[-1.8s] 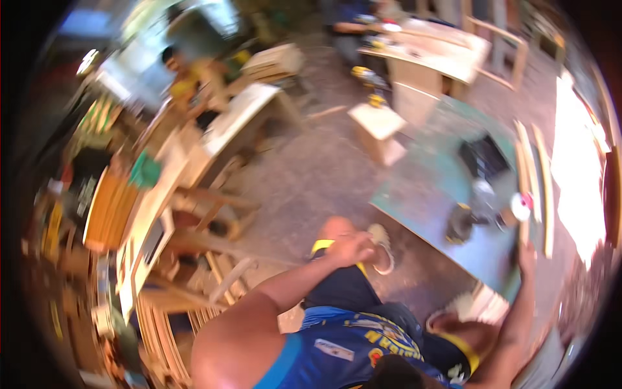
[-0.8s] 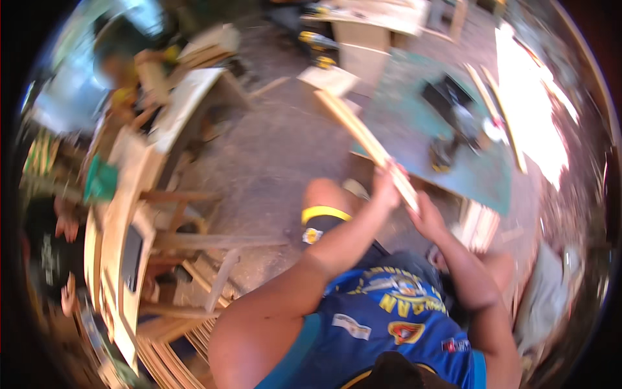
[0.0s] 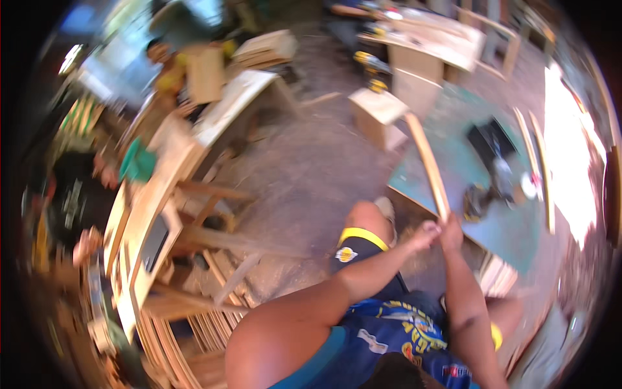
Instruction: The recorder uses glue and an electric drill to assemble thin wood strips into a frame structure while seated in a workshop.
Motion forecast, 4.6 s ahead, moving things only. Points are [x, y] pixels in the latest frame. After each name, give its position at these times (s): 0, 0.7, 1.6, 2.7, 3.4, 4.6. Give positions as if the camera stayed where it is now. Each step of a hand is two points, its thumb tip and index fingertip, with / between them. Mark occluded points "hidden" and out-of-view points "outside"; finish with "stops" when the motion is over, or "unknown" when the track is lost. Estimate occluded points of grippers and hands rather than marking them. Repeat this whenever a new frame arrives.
thin wood strip: [427, 162] [434, 174] stops
thin wood strip: [431, 160] [439, 171] stops
wide wood slat: [545, 170] [545, 170] [551, 184] [550, 191] [456, 137] [419, 171]
wide wood slat: [543, 172] [543, 172] [548, 184] [546, 193] [452, 140] [456, 146]
dark grey cordless drill: [489, 192] [489, 192] [489, 192] [510, 168] stops
left hand: [441, 227]/[440, 230] [427, 230]/[425, 229] [423, 251]/[421, 250] [502, 192]/[494, 177] [440, 235]/[441, 215] [431, 214]/[434, 203]
right hand: [442, 220]/[449, 216] [515, 246]/[521, 241] [543, 235]/[548, 240] [525, 316]/[536, 305] [467, 187]/[476, 187] [445, 251]/[456, 242]

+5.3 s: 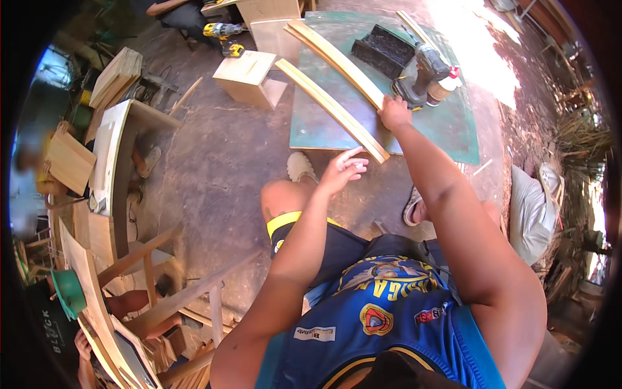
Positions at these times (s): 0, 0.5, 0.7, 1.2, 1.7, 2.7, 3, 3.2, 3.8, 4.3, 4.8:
thin wood strip: [332, 110] [332, 110] [332, 110] [334, 111] [308, 124] [374, 177] [387, 182] [388, 185] [393, 191] stops
wide wood slat: [342, 61] [363, 73] stops
glue bottle with red cap: [442, 88] [442, 88] [442, 88] [444, 83] [452, 109] [508, 167] [461, 157] [459, 149] [466, 141] [466, 139] [461, 140]
left hand: [361, 164]/[360, 150] [363, 163]/[358, 149] [368, 164]/[361, 147] [363, 169]/[368, 148] [329, 138]/[320, 132] [392, 173]/[382, 176] [402, 175]/[399, 168] [406, 179]/[400, 174] [413, 184]/[406, 179] stops
right hand: [380, 112]/[388, 100] [421, 141]/[429, 127] [441, 106]/[450, 101] [432, 102]/[429, 94] [461, 125]/[458, 100] [551, 220]/[534, 124] [508, 171]/[484, 110] [502, 155]/[482, 106] [512, 139]/[491, 99] [511, 130]/[488, 99] [510, 128]/[482, 101]

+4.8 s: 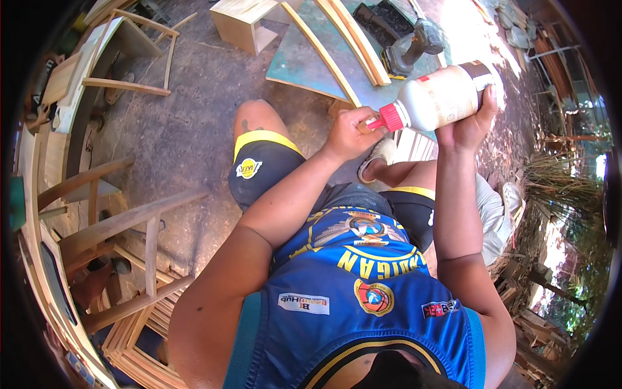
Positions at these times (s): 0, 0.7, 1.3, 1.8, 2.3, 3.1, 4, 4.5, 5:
left hand: [388, 128]/[380, 124] [382, 133]/[370, 136] [377, 125]/[367, 127] [380, 131]/[381, 120] [380, 133]/[373, 131] [383, 132]/[374, 132] [380, 124]/[372, 124] stops
right hand: [493, 90]/[470, 65] [435, 100]/[445, 81] [408, 103]/[409, 95] [372, 162]/[381, 115] [374, 172]/[378, 126] [376, 174]/[380, 125] [375, 168]/[384, 119] [369, 165]/[385, 117] [373, 161]/[394, 114]

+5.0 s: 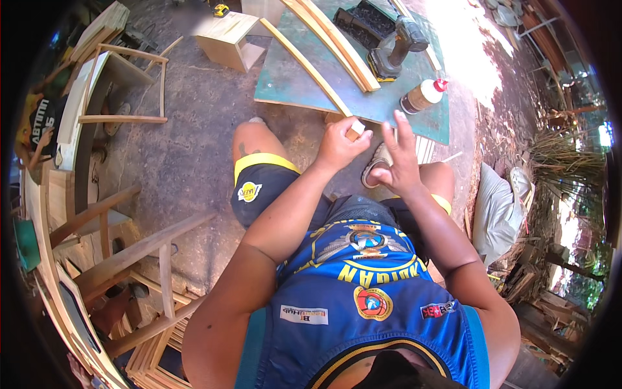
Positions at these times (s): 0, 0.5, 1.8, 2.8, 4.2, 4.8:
thin wood strip: [354, 132] [355, 135] [341, 140] [344, 132] [347, 139] [360, 144]
wide wood slat: [342, 39] [342, 39] [342, 39] [342, 39] [340, 79] [337, 79]
left hand: [370, 133]/[360, 136] [368, 140]/[357, 140] [358, 139]/[348, 141] [356, 132]/[345, 134] [364, 145]/[358, 142] [374, 146]/[376, 138]
right hand: [367, 173]/[383, 122] [402, 129]/[386, 135] [370, 21]/[369, 23] [374, 9]/[377, 8] [393, 120]/[389, 119] [387, 131]/[386, 129]

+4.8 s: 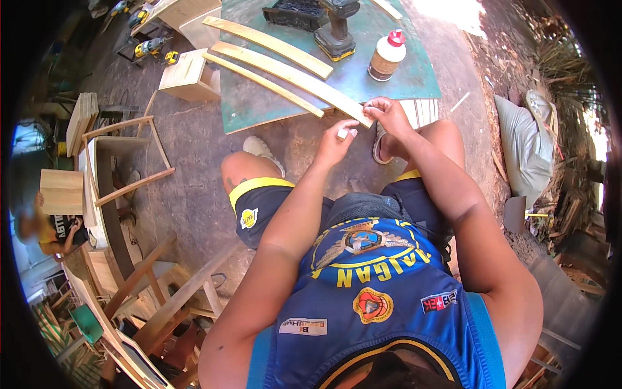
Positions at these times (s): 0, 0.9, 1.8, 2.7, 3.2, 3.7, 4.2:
thin wood strip: [341, 135] [344, 130] [331, 126] [336, 122] [324, 138] [310, 157] [309, 158]
wide wood slat: [294, 78] [291, 77] [285, 74] [278, 72] stops
dark grey cordless drill: [336, 26] [336, 26] [336, 26] outside [422, 104] [411, 95] [407, 87]
left hand: [356, 132]/[356, 123] [354, 129]/[356, 110] [341, 122]/[341, 107] [341, 121]/[338, 97] [340, 116]/[339, 93] [342, 118]/[332, 92] [342, 117]/[332, 92]
right hand: [367, 109]/[365, 108] [366, 115]/[371, 114] [369, 114]/[367, 95] outside [413, 112]/[406, 95] [405, 106]/[404, 96] [398, 98]/[396, 92]

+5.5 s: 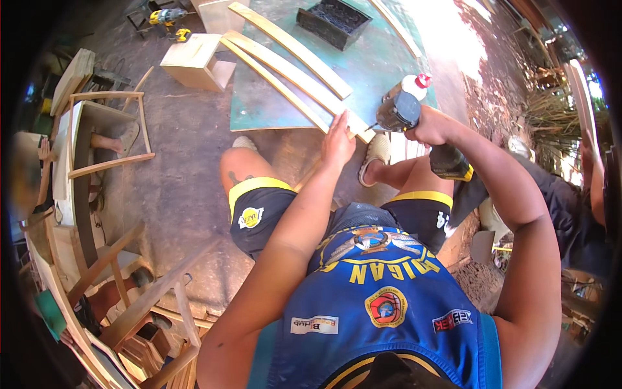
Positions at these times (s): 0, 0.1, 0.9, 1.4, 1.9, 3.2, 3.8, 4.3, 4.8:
thin wood strip: [311, 173] [314, 169] [344, 133] [324, 151] [324, 149] [390, 162] [394, 162] hidden hidden
wide wood slat: [301, 80] [302, 80] [304, 80] [308, 80] [301, 78] [391, 66] [378, 66] [250, 117] [247, 126]
dark grey cordless drill: [416, 124] [415, 123] [421, 76] [378, 56] stops
right hand: [410, 135]/[408, 131] [410, 136]/[408, 130] [400, 81]/[403, 71] [357, 56]/[364, 42] [359, 114]/[371, 100] [435, 153]/[412, 128] [424, 163]/[411, 130] [329, 159]/[332, 138] [319, 153]/[319, 135]

